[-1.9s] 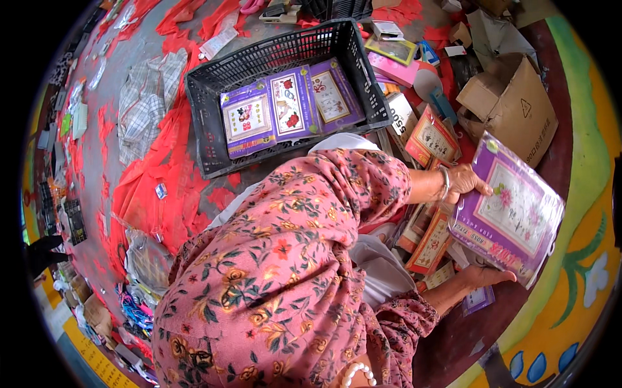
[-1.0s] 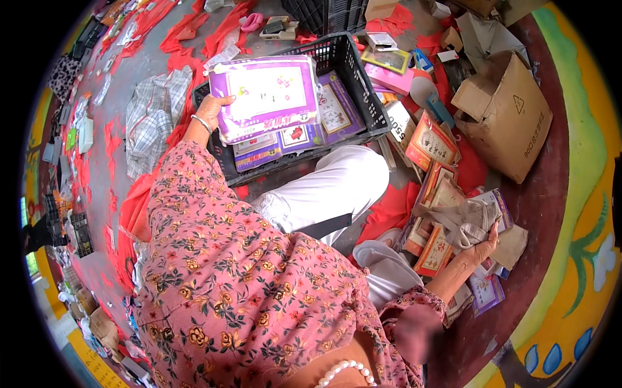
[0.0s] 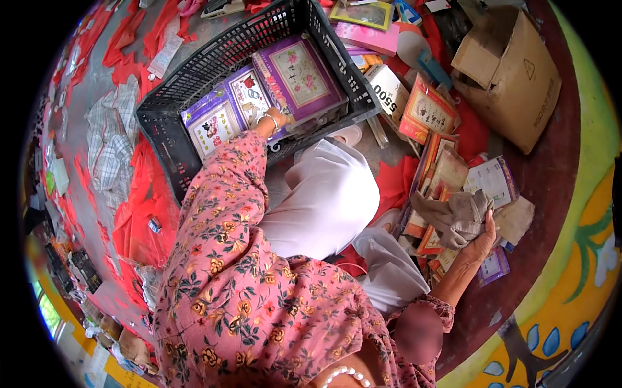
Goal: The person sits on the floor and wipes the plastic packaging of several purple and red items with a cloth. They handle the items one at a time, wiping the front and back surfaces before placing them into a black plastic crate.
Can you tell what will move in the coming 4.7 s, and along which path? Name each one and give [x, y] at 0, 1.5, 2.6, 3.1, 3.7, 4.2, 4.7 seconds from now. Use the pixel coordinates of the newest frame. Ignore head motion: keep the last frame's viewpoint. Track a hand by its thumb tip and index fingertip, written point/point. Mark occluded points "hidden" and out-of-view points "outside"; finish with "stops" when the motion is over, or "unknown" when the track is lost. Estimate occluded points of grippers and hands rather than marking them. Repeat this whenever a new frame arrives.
purple cross-stitch packet with flower picture: [299, 76] [315, 75] stops
beige wiping cloth: [457, 217] [458, 187] [461, 175] [450, 185] [452, 196] [452, 196] [432, 226]
purple cross-stitch packet with black calligraphy: [489, 183] [489, 183] [489, 183] [477, 171] [447, 178] [426, 174] [449, 180]
left hand: [288, 119]/[278, 117] [459, 191]/[459, 190] [467, 169]/[464, 163] [458, 187]/[450, 169] [459, 201]/[453, 181] [459, 205]/[453, 182] [455, 204]/[435, 214]
right hand: [488, 212]/[484, 203] [472, 183]/[471, 181] [471, 202]/[469, 199] [464, 196]/[464, 202] [434, 206]/[438, 206] [423, 209]/[421, 217] [449, 206]/[450, 201]

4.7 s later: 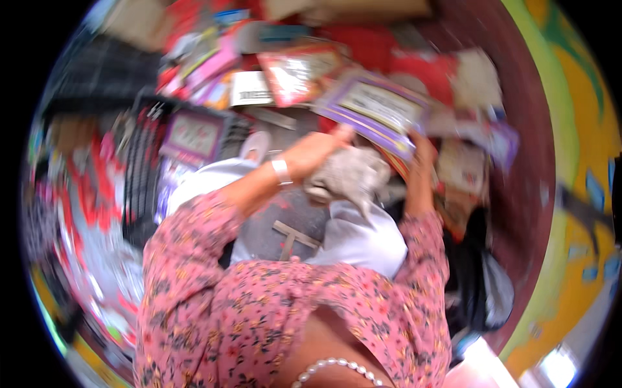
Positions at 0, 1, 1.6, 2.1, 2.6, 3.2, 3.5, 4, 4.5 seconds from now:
beige wiping cloth: [350, 177] [324, 152] [320, 140] [515, 203] [454, 69] [414, 161] [473, 142] [438, 111] [440, 114]
purple cross-stitch packet with black calligraphy: [374, 107] [357, 29] [359, 37] [350, 32] [372, 58] [347, 95] [354, 107] [363, 143] [363, 127]
left hand: [353, 133]/[351, 160] [341, 75]/[365, 104] [306, 66]/[340, 98] [320, 67]/[348, 71] [340, 119]/[347, 104] [306, 89]/[316, 73] [311, 96]/[319, 82] [336, 136]/[348, 111] [330, 115]/[340, 96]
right hand: [406, 130]/[405, 125] [447, 135]/[470, 120] [341, 168]/[348, 134] [538, 211]/[542, 203] [424, 79]/[446, 68] [431, 144]/[430, 134] [487, 132]/[487, 125] [442, 110]/[444, 100] [453, 115]/[458, 107]

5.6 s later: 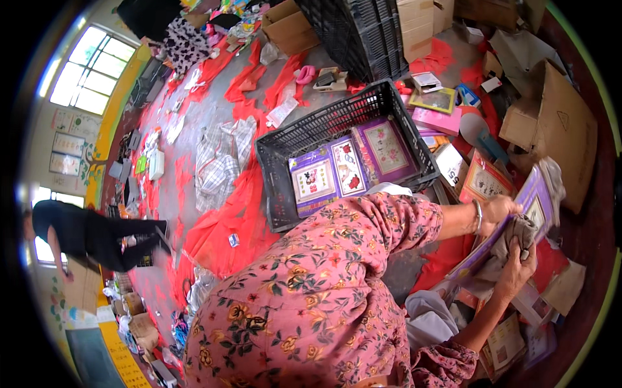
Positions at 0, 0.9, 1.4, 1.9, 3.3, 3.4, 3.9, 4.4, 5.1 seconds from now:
beige wiping cloth: [515, 242] [487, 252] [522, 296] [514, 310] [514, 319] [503, 315] [509, 309] [520, 332] [539, 299]
purple cross-stitch packet with black calligraphy: [510, 221] [514, 216] [518, 239] [512, 252] [520, 230] [527, 220] [540, 225] [538, 260] [488, 285]
left hand: [521, 208]/[528, 219] [508, 165]/[520, 184] [516, 170]/[528, 192] [512, 216]/[518, 215] [509, 194]/[515, 194] [509, 186]/[515, 186] [513, 195]/[519, 192] [492, 254]/[482, 255] [472, 252]/[482, 251]
right hand: [517, 240]/[522, 231] [476, 267]/[480, 254] [544, 289]/[538, 281] [531, 288]/[531, 280] [536, 320]/[534, 318] [533, 314]/[531, 310] [542, 301]/[546, 289] [543, 324]/[554, 314] [529, 301]/[537, 291]

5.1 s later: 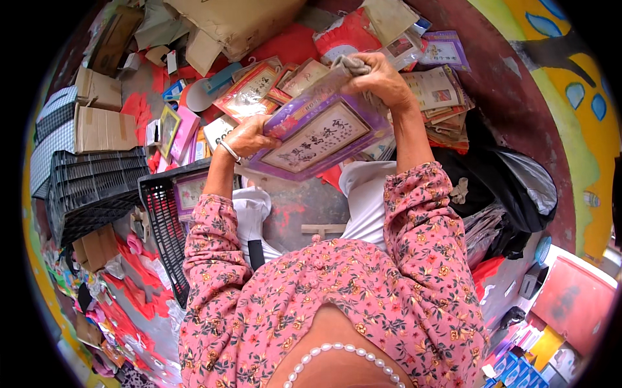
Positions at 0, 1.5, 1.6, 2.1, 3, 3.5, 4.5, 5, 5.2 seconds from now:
beige wiping cloth: [352, 68] [331, 45] [344, 39] [346, 33] [323, 79] [298, 107] [334, 25] [362, 78] [357, 67]
purple cross-stitch packet with black calligraphy: [316, 136] [313, 128] [312, 120] [309, 110] [305, 141] [309, 143] [293, 114] [288, 99] [287, 103]
left hand: [279, 147]/[285, 133] [279, 129]/[273, 95] [278, 128]/[272, 92] [275, 125]/[266, 90] [295, 132]/[298, 113] [281, 119]/[278, 97] [255, 108]/[254, 94] [240, 104]/[241, 91] [243, 108]/[244, 92]
right hand: [348, 83]/[341, 70] [303, 60]/[298, 47] [316, 49]/[312, 35] [311, 45]/[321, 26] [310, 62]/[319, 54] [259, 110]/[250, 95] [335, 19]/[341, 8] [372, 54]/[349, 61] [340, 72]/[333, 65]

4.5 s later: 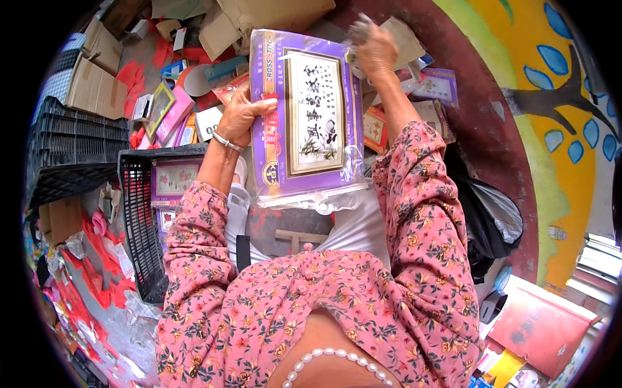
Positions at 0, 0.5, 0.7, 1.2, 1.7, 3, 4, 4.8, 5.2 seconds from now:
beige wiping cloth: [358, 44] [373, 97] [375, 87] [379, 88] [367, 77] [316, 114] [377, 116] [369, 119] [358, 114]
purple cross-stitch packet with black calligraphy: [309, 116] [304, 101] [304, 105] [314, 120] [309, 118] [264, 76] [263, 67] [283, 71] [283, 76]
left hand: [275, 102]/[275, 88] [257, 94]/[260, 82] [260, 99]/[263, 84] [262, 100]/[266, 79] [269, 106]/[269, 87] [207, 80]/[209, 70] [176, 79]/[183, 70] [165, 80]/[204, 55] [247, 94]/[247, 85]
right hand: [361, 38]/[368, 30] [388, 78]/[366, 79] [360, 88]/[353, 80] [366, 94]/[361, 82] [317, 56]/[327, 46] [314, 97]/[317, 96] [409, 76]/[399, 81] [373, 74]/[371, 74] [366, 74]/[362, 75]

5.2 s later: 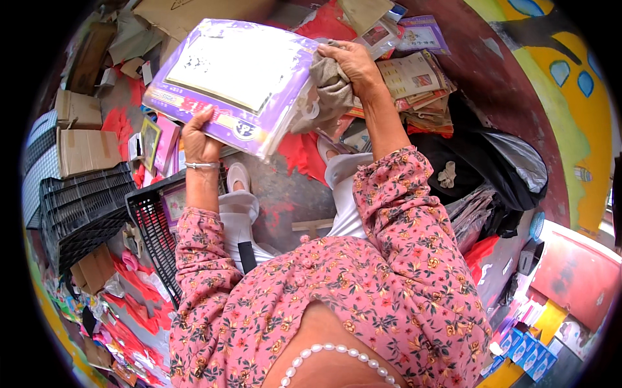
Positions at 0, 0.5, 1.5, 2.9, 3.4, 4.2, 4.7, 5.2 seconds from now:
beige wiping cloth: [328, 92] [373, 53] [252, 96] [307, 53] [233, 99] [302, 128] [337, 145] [259, 113]
purple cross-stitch packet with black calligraphy: [236, 81] [214, 76] [201, 71] [206, 73] [212, 72] [288, 75] [308, 72] [225, 61]
left hand: [209, 109]/[208, 100] [193, 106]/[190, 96] [191, 100]/[187, 93] [204, 91]/[197, 82] [194, 99]/[204, 89] [227, 87]/[237, 76] [268, 86]/[227, 69] [245, 75]/[266, 77]
right hand: [322, 48]/[319, 50] [416, 21]/[411, 21] [243, 97]/[246, 72] [312, 35]/[314, 23] [248, 134]/[232, 111] [348, 78]/[337, 79] [342, 61]/[335, 56] [251, 123]/[246, 96]

